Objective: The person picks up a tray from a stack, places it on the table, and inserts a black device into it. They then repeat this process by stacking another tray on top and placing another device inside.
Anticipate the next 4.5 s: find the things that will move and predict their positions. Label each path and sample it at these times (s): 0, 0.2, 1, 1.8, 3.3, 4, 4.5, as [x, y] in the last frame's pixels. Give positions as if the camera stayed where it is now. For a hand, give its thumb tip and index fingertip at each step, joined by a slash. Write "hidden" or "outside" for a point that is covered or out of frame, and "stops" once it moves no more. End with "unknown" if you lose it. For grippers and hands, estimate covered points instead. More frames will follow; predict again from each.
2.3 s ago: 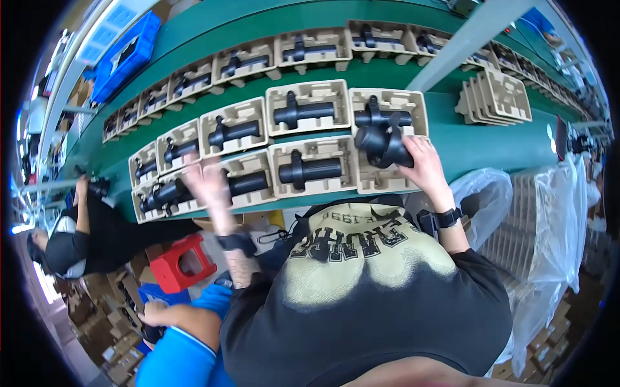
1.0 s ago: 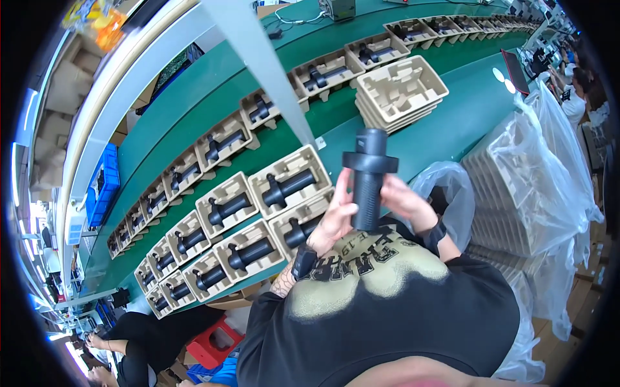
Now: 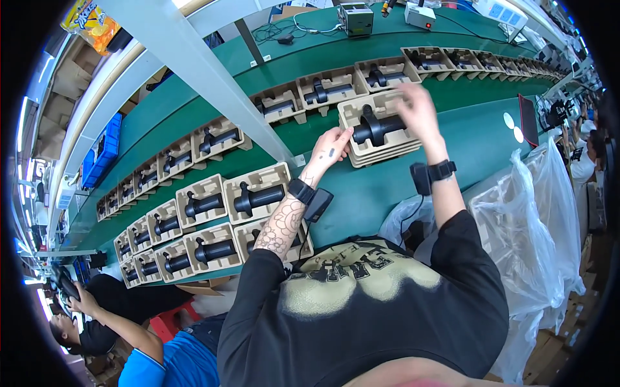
black cylindrical device with ring mount: [378, 128] [386, 128] [338, 216] [341, 215] [323, 180] stops
beige molded pulp tray: [380, 124] [390, 126] [342, 212] [343, 211] [327, 174] stops
beige molded pulp tray: hidden hidden [379, 107] [374, 128] [404, 148] stops
stack of beige pulp trays: [385, 153] [385, 153] [385, 153] [365, 142] [398, 161] stops
left hand: [351, 126]/[347, 137] [357, 121]/[348, 135] [310, 224]/[303, 231] [334, 242]/[336, 218] [288, 230]/[287, 214] [214, 245]/[203, 239] [207, 235]/[195, 234]
right hand: [402, 105]/[402, 91] [426, 103]/[428, 98] [381, 203]/[378, 188] [386, 149]/[377, 136] [403, 182]/[408, 165] [363, 185]/[372, 173] [358, 181]/[368, 170]

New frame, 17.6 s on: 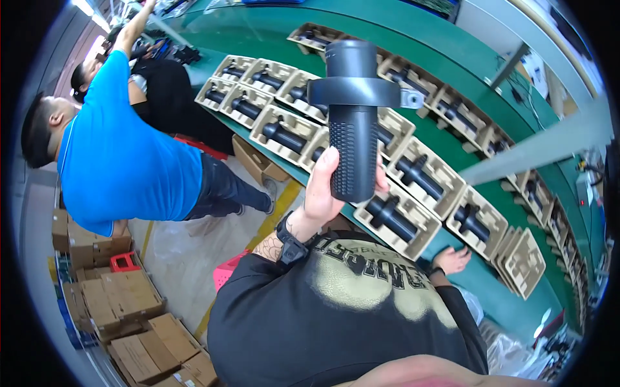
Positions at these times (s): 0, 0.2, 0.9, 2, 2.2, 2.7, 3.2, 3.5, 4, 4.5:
black cylindrical device with ring mount: [353, 118] [424, 164] [458, 205] [400, 218] [422, 239] [508, 274] [522, 263] [518, 248] [521, 264] [516, 268]
left hand: [328, 140]/[369, 134] [401, 194]/[449, 207] [433, 257]/[480, 262] [402, 258]/[411, 230] [409, 271]/[421, 255] [382, 239]/[391, 227] [386, 244]/[395, 233] [380, 242]/[387, 231] [396, 248]/[402, 240] [510, 249]/[499, 248]
right hand: [453, 248]/[468, 248] [451, 248]/[466, 247] [451, 247]/[465, 246] [454, 257]/[455, 250] [418, 266]/[426, 244] [506, 282]/[528, 275] [534, 272]/[549, 258] [516, 246]/[529, 238] [535, 263]/[543, 259] [522, 290]/[524, 288]

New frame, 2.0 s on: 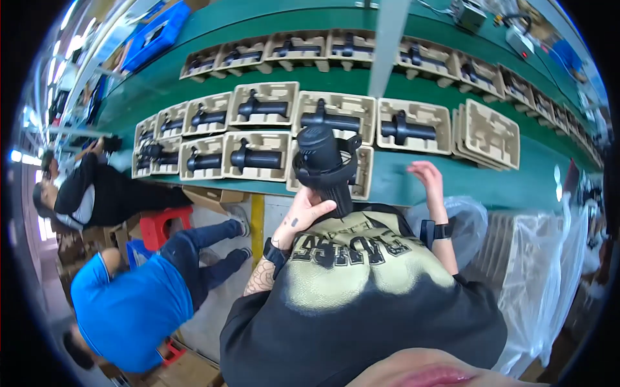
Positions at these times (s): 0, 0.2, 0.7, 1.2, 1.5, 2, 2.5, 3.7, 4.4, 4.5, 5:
black cylindrical device with ring mount: [325, 166] [364, 173] [480, 153] [490, 136] [478, 125] [493, 139] [490, 144] [490, 139] [427, 90] [397, 100] [349, 107]
beige molded pulp tray: [492, 134] [492, 134] [492, 134] [492, 134] [490, 128] [498, 138] [494, 143] [496, 139] [435, 123] [417, 123] [375, 124]
stack of beige pulp trays: [473, 137] [473, 137] [473, 137] [473, 137] [473, 137] [473, 137] [473, 137] [484, 164] [470, 161] [456, 160] [428, 159]
left hand: [339, 200]/[336, 170] [363, 210]/[369, 188] [322, 195]/[325, 180] [327, 197]/[331, 183] [321, 199]/[323, 186] [340, 195]/[343, 185] [466, 130]/[456, 136] [459, 117]/[453, 123] [432, 125]/[427, 116] [432, 135]/[426, 125] [392, 140]/[386, 126]
right hand: [414, 172]/[412, 164] [366, 199]/[362, 175] [480, 162]/[499, 140] [510, 136]/[516, 114] [475, 125]/[485, 110] [507, 129]/[515, 122] [514, 163]/[515, 160] [507, 197]/[523, 171] [451, 199]/[486, 151] [439, 201]/[472, 153] [414, 208]/[445, 153]

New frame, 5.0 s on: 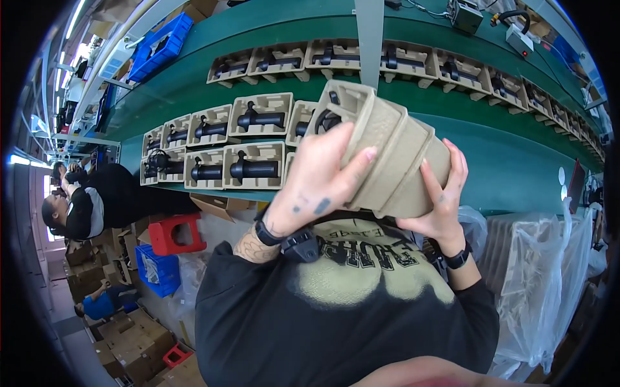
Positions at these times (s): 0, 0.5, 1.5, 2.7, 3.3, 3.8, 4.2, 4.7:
black cylindrical device with ring mount: [328, 120] [267, 122] hidden [196, 129] stops
beige molded pulp tray: [353, 135] [291, 128] [173, 128] [200, 125] stops
stack of beige pulp trays: [405, 166] [347, 155] [290, 145] [185, 157] [273, 150] [348, 128] stops
left hand: [362, 152]/[358, 138] [302, 148]/[293, 138] [166, 121]/[172, 114] [200, 148]/[212, 145] [265, 145]/[275, 139] [325, 134]/[325, 130] [314, 163]/[307, 154] [305, 205]/[312, 201]
right hand: [399, 215]/[424, 160] [373, 203]/[388, 146] [335, 182]/[332, 130] [233, 208]/[222, 154] [303, 223]/[304, 158] [375, 195]/[375, 133] [379, 203]/[374, 160] [415, 138]/[414, 61]

